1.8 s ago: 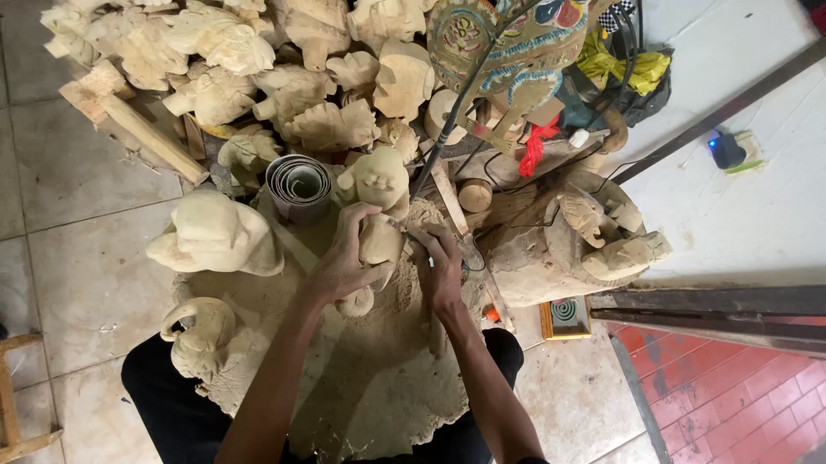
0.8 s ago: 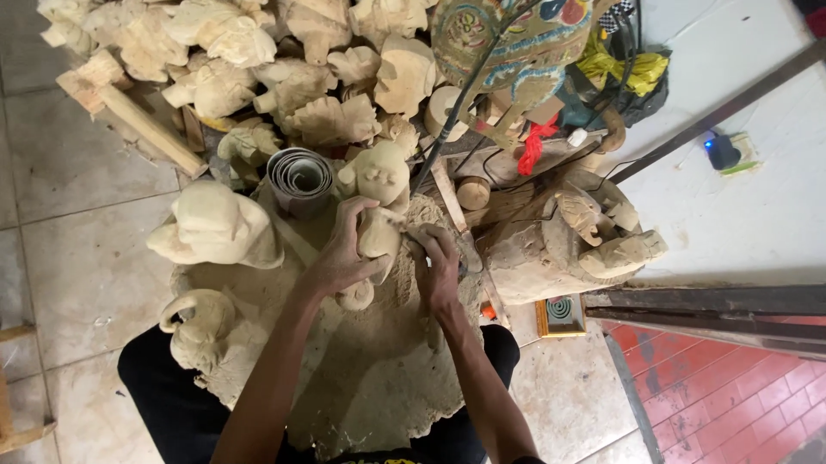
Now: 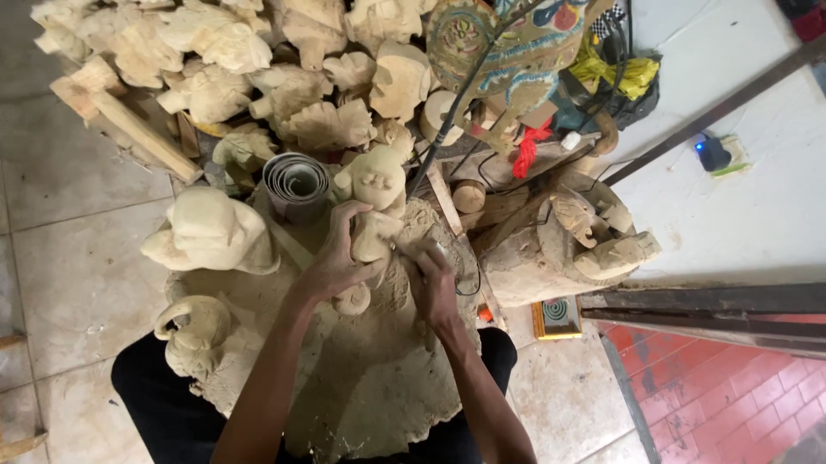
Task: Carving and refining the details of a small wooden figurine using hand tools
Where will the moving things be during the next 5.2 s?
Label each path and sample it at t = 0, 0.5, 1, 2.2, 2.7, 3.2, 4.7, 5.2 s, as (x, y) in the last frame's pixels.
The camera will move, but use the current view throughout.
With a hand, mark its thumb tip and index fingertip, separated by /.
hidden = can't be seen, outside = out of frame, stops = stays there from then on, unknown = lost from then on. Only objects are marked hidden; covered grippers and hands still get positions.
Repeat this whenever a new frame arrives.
small wooden figurine with curled tail: (369, 250) (369, 251) (369, 249) (366, 252) (361, 250) (354, 241) stops
left hand: (384, 265)/(369, 206) (380, 266)/(370, 206) (382, 264)/(373, 204) (381, 273)/(364, 204) (377, 275)/(350, 209) (367, 263)/(327, 199) stops
right hand: (399, 258)/(399, 251) (400, 246)/(396, 238) (393, 252)/(390, 249) (402, 270)/(401, 264) (401, 259)/(398, 258) (392, 257)/(390, 256) (382, 257)/(382, 253) (389, 259)/(387, 255)

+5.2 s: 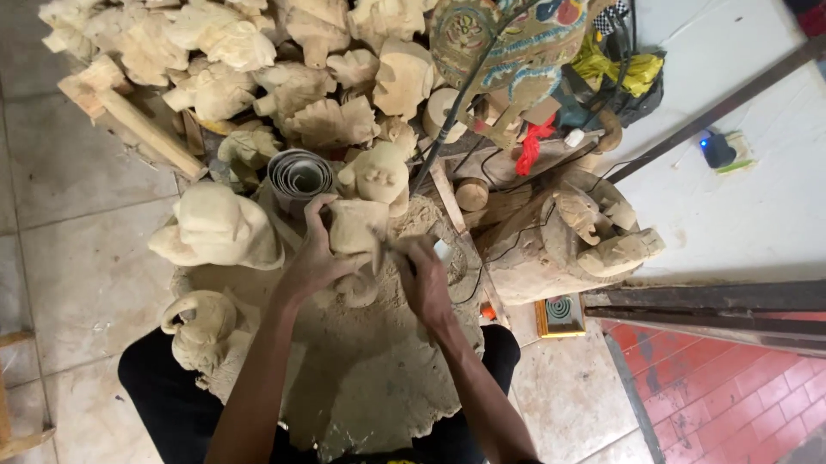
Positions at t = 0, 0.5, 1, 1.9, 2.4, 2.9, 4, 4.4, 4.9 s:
corded rotary carving tool: (408, 260) (410, 257) (412, 242) (416, 249) (413, 246) (410, 236) (403, 238) (404, 238) (414, 245)
left hand: (369, 259)/(332, 199) (368, 258)/(334, 199) (378, 258)/(350, 199) (375, 257)/(343, 196) (379, 257)/(345, 197) (379, 257)/(351, 195) stops
right hand: (393, 254)/(391, 250) (388, 252)/(388, 246) (401, 239)/(399, 231) (401, 240)/(395, 237) (396, 238)/(395, 234) (395, 229)/(394, 223) (391, 226)/(387, 219) (390, 228)/(386, 217) (399, 241)/(396, 233)

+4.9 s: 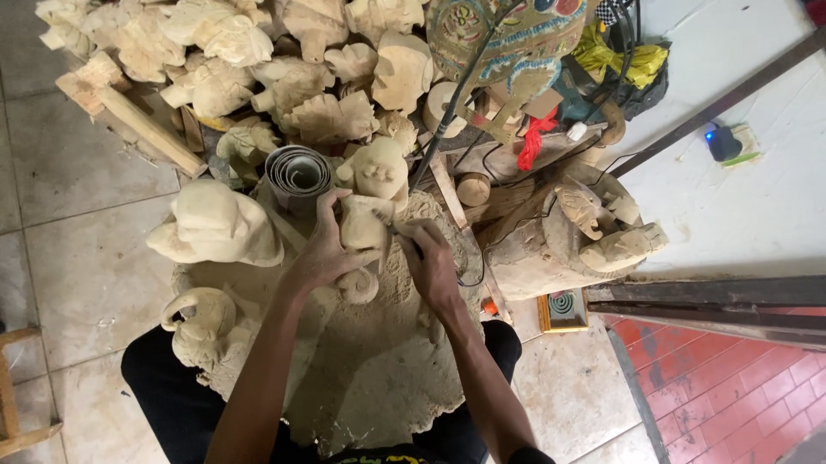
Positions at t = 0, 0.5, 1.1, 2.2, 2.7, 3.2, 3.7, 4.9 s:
corded rotary carving tool: (412, 242) (412, 250) (409, 263) (411, 251) (439, 226) (418, 231) (424, 244) (454, 213)
left hand: (375, 254)/(348, 191) (376, 252)/(345, 191) (377, 255)/(341, 192) (378, 257)/(347, 193) (369, 247)/(346, 190) (376, 245)/(347, 210) (371, 226)/(356, 204) (396, 244)/(381, 191)
right hand: (396, 239)/(393, 230) (394, 244)/(393, 238) (383, 261)/(382, 254) (389, 245)/(386, 239) (430, 220)/(433, 206) (405, 230)/(404, 214) (414, 245)/(410, 232) (431, 212)/(430, 206)

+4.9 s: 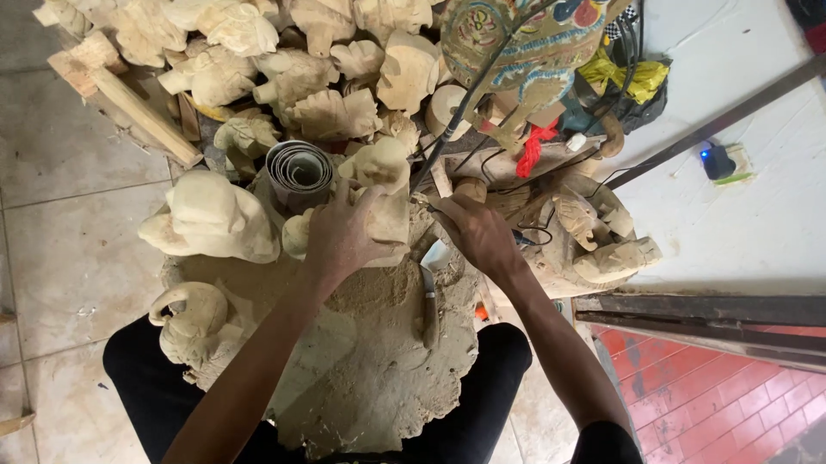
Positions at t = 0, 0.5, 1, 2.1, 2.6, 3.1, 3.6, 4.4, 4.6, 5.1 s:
corded rotary carving tool: (457, 219) (453, 217) (455, 230) (450, 221) (450, 226) (451, 233) (435, 250) (433, 246) (435, 257) (432, 258)
left hand: (397, 247)/(384, 192) (396, 250)/(383, 194) (394, 246)/(381, 193) (393, 246)/(378, 193) (394, 246)/(378, 192) (396, 255)/(378, 193) (373, 209)/(374, 190) (372, 210)/(369, 184) (375, 203)/(369, 186) (369, 209)/(364, 183)
right hand: (434, 217)/(433, 210) (431, 213)/(427, 209) (429, 228)/(430, 231) (426, 217)/(426, 217) (428, 222)/(425, 220) (426, 226)/(425, 227) (416, 251)/(414, 248) (417, 242)/(413, 231) (417, 256)/(412, 255) (415, 260)/(407, 253)

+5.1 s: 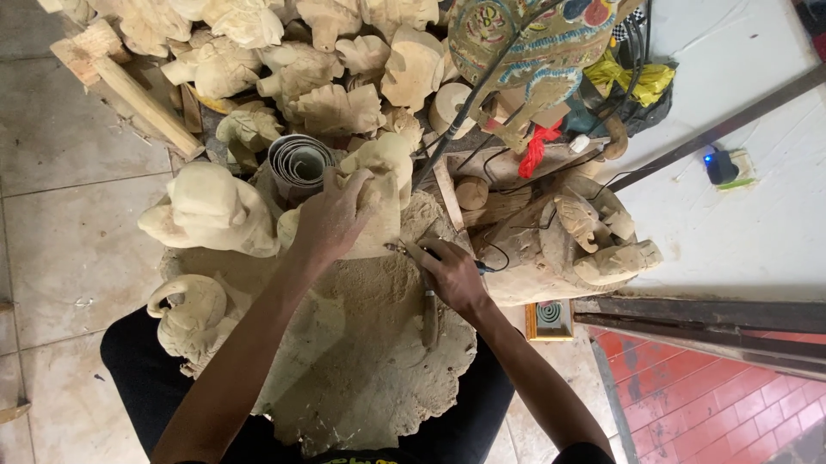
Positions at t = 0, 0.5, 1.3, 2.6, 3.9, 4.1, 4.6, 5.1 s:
corded rotary carving tool: (432, 255) (436, 245) (456, 217) (458, 221) (462, 234) (462, 233) (451, 239) (455, 241)
left hand: (370, 204)/(366, 178) (378, 202)/(368, 183) (387, 216)/(382, 188) (389, 221)/(382, 191) (393, 218)/(387, 188) (390, 214)/(384, 184) (389, 217)/(382, 189) (402, 249)/(384, 200)
right hand: (416, 257)/(407, 250) (423, 248)/(415, 241) (433, 212)/(433, 212) (429, 216)/(428, 216) (435, 228)/(437, 232) (433, 230)/(435, 234) (429, 230)/(425, 230) (427, 235)/(426, 226)

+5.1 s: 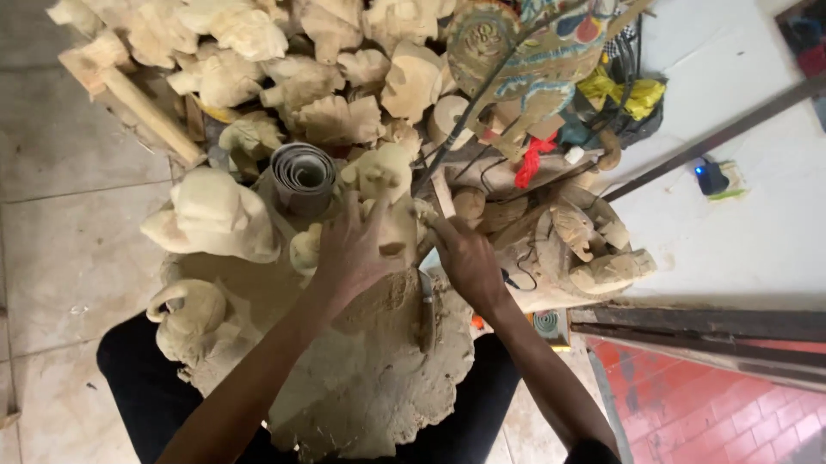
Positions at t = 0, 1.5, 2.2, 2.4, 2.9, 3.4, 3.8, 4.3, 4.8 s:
corded rotary carving tool: (456, 242) (447, 225) (457, 229) stops
right hand: (428, 236)/(427, 228) (444, 230)/(435, 210) (442, 232)/(427, 225) (442, 232)/(432, 228) (444, 229)/(435, 224) (441, 237)/(436, 233) (439, 236)/(432, 230) (435, 241)/(430, 235) (441, 235)/(433, 228)

